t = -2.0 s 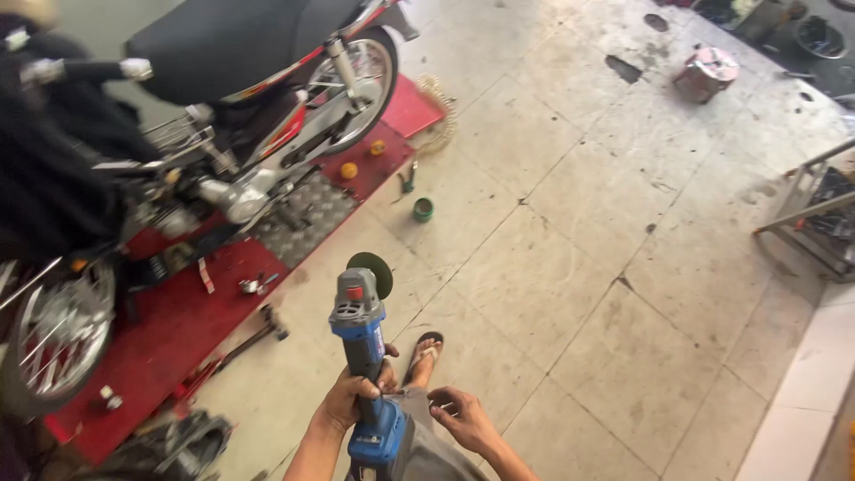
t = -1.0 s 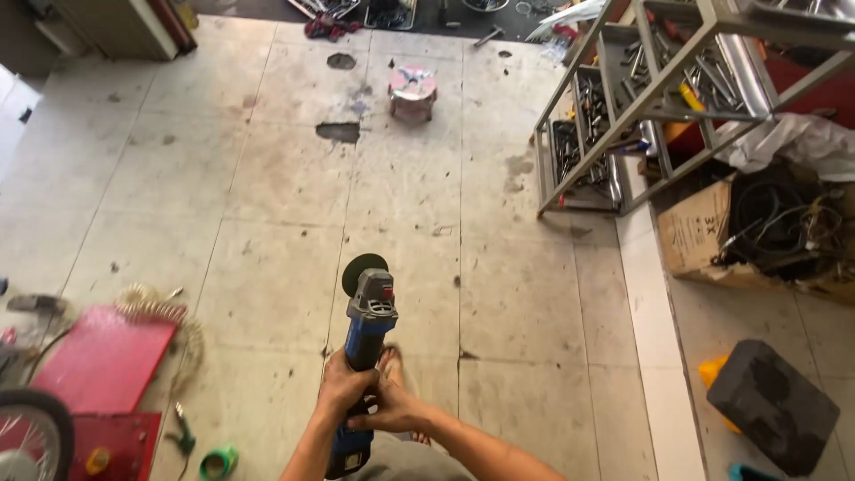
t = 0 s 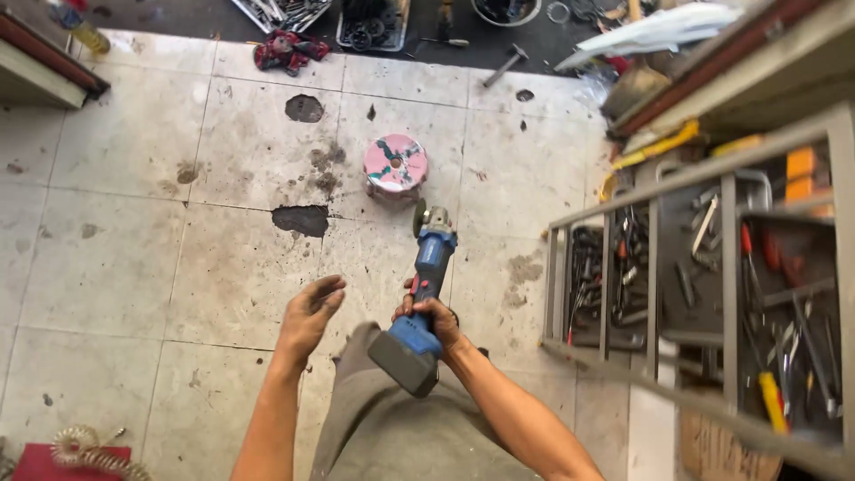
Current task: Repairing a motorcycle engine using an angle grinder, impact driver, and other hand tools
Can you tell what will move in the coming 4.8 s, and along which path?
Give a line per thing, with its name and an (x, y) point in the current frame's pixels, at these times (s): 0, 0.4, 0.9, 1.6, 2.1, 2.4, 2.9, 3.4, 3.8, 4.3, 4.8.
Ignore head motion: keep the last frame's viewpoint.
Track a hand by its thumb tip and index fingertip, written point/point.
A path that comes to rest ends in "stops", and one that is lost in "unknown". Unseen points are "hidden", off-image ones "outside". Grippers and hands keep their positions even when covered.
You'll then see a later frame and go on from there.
blue cordless angle grinder: (426, 291) (403, 129) (408, 35) (408, 75) (402, 58) (392, 49) (397, 33) (389, 32) stops
left hand: (342, 291)/(339, 276) (312, 200)/(311, 205) (307, 75)/(302, 77) (399, 84)/(390, 83) (402, 62)/(394, 57) (398, 52)/(383, 52) (403, 53)/(376, 46) (391, 59)/(372, 53) (390, 56)/(372, 52) (387, 51)/(371, 45) (388, 48)/(371, 45)
right hand: (419, 305)/(408, 294) (389, 144)/(390, 130) (391, 45)/(394, 42) (397, 77)/(398, 75) (402, 70)/(396, 69) (384, 58)/(385, 60) (389, 31)/(386, 42) (381, 30)/(381, 37) stops

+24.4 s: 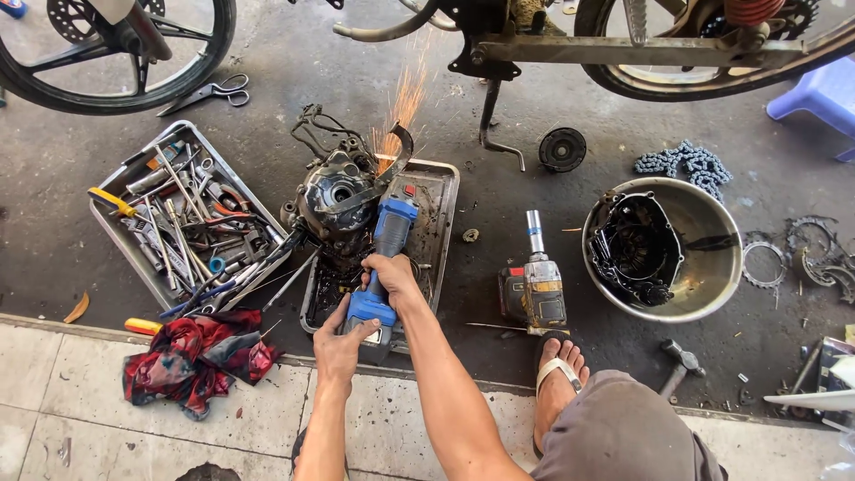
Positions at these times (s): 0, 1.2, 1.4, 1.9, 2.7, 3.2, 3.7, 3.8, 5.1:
blue cordless angle grinder: (386, 251) (387, 251) (390, 253) (419, 276) outside (237, 464) (247, 455) (247, 459) (249, 448)
thin screwdriver with pale handle: (512, 327) (512, 327) (512, 327) (512, 327) (512, 327) (512, 327) (522, 341) (510, 336) (404, 270)
left hand: (383, 326)/(352, 298) (382, 324)/(353, 298) (385, 325)/(357, 298) (409, 334)/(383, 303) (387, 473)/(375, 453) (260, 462)/(260, 466) (252, 445)/(267, 451) (250, 451)/(257, 456) (326, 239)/(323, 228)
right hand: (366, 262)/(368, 269) (367, 263)/(370, 269) (371, 261)/(374, 268) (397, 280)/(403, 280) (288, 430)/(252, 390) (529, 334)/(532, 335) (547, 372)/(549, 356) (526, 371)/(530, 352) (400, 296)/(408, 266)

